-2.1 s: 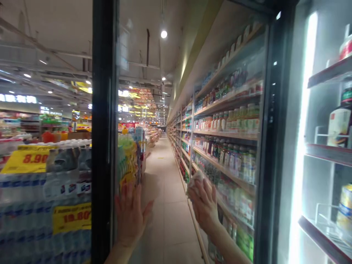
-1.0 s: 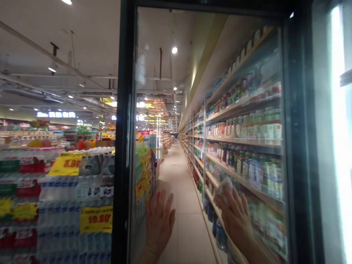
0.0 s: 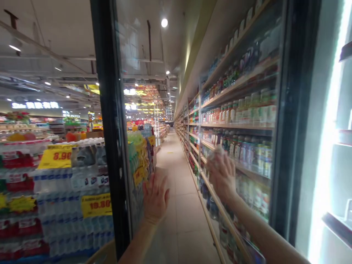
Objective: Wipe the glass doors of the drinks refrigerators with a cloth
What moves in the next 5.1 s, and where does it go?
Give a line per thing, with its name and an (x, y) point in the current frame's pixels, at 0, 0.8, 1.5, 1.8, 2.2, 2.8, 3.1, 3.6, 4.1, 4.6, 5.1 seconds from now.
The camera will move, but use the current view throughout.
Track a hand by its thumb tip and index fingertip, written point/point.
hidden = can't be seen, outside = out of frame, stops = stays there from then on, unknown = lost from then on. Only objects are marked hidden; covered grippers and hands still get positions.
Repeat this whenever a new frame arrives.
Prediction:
white cleaning cloth: (217, 155) (224, 150) (215, 150) (242, 134) (226, 127) (204, 134) (197, 132) (202, 157) (166, 147) (142, 165) (182, 173)
black-framed glass refrigerator door: (198, 139) (199, 138) (194, 137) (196, 135) (195, 137) (205, 142) (205, 139) (207, 138) stops
left hand: (167, 188)/(166, 177) (164, 188)/(165, 178) (165, 187)/(167, 177) (166, 157)/(160, 141) (166, 156)/(159, 140) (203, 149)/(201, 136) (201, 153)/(202, 137) (189, 166)/(195, 152) (173, 167)/(174, 155) (165, 179)/(162, 167) (179, 186)/(182, 175)
right hand: (221, 169)/(216, 158) (234, 161)/(228, 153) (226, 161)/(219, 151) (235, 151)/(234, 139) (227, 144)/(227, 131) (229, 151)/(236, 135) (246, 150)/(255, 136) (244, 150)/(254, 136) (242, 149)/(252, 135) stops

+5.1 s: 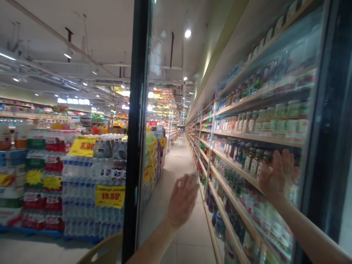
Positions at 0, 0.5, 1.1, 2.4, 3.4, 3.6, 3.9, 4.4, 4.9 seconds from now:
white cleaning cloth: (194, 179) (233, 195) (160, 121) (205, 106) (198, 99) (193, 102) (191, 130) (162, 132) (196, 174)
black-framed glass refrigerator door: (223, 147) (217, 146) (220, 150) (218, 147) (216, 147) (217, 150) (219, 150) stops
left hand: (189, 193)/(193, 182) (220, 199)/(230, 193) (176, 135)/(175, 121) (201, 122)/(205, 110) (203, 117)/(205, 103) (200, 121)/(204, 108) (184, 139)/(190, 127) (176, 159)/(181, 148) (184, 185)/(192, 179)
right hand: (261, 164)/(275, 151) (264, 164)/(276, 151) (263, 164)/(275, 151) (243, 152)/(252, 135) (239, 150)/(247, 134) stops

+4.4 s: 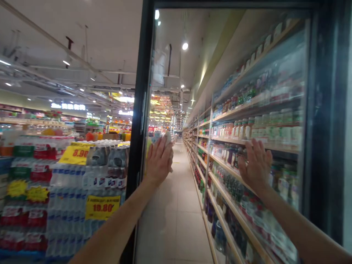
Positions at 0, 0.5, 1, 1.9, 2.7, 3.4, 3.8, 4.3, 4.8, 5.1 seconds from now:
white cleaning cloth: (163, 139) (198, 182) (196, 172) (167, 135) (191, 145) (196, 142) (192, 143) (156, 142) (194, 190) (197, 198)
left hand: (178, 166)/(182, 155) (186, 194)/(194, 187) (188, 179)/(198, 173) (186, 156)/(187, 141) (182, 153)/(187, 140) (193, 153)/(196, 139) (184, 151)/(189, 138) (169, 168)/(170, 155) (180, 193)/(189, 185) (181, 195)/(190, 187)

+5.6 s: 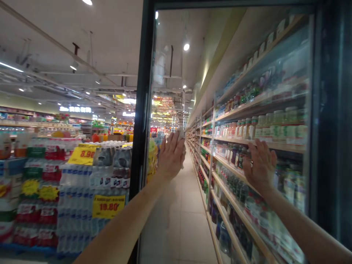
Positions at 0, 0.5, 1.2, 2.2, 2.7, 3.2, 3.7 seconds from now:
white cleaning cloth: (180, 137) (215, 159) (226, 145) (227, 142) (257, 147) (263, 159) (244, 164)
black-framed glass refrigerator door: (225, 158) (225, 156) (220, 157) (211, 150) (215, 154) (210, 152) (207, 150)
left hand: (188, 161)/(191, 148) (204, 168)/(214, 157) (220, 158)/(227, 145) (190, 156)/(185, 139) (189, 175)/(187, 158) (190, 178)/(187, 161) (188, 177)/(187, 162)
right hand: (244, 158)/(250, 143) (245, 158)/(250, 143) (246, 158)/(250, 143) (228, 153)/(229, 138) (238, 157)/(240, 143) (252, 170)/(256, 155) (253, 179)/(249, 165)

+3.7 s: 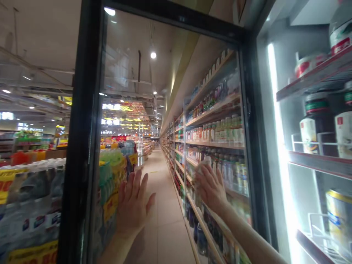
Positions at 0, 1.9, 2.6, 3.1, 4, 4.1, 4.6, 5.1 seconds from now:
white cleaning cloth: (204, 166) hidden (186, 201) (199, 197) (220, 183) (207, 188) (180, 207) (224, 188)
black-framed glass refrigerator door: (171, 158) (191, 161) (169, 155) (175, 155) (185, 156) (186, 154) (188, 154) (181, 159)
left hand: (151, 190)/(147, 174) (155, 205)/(153, 187) (156, 199)/(154, 184) (157, 199)/(155, 185) (156, 194)/(154, 180) (156, 192)/(154, 179) (157, 191)/(155, 178) (160, 194)/(156, 178)

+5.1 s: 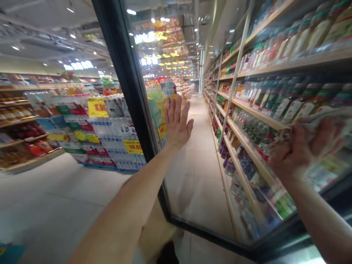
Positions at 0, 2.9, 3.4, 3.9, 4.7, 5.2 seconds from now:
white cleaning cloth: (308, 128) hidden hidden (234, 159) hidden hidden
black-framed glass refrigerator door: (225, 92) (168, 183) (168, 183) (227, 148) (199, 168) (207, 171)
tan plastic chair: (154, 233) outside hidden hidden hidden hidden
left hand: (193, 120)/(188, 102) outside unknown

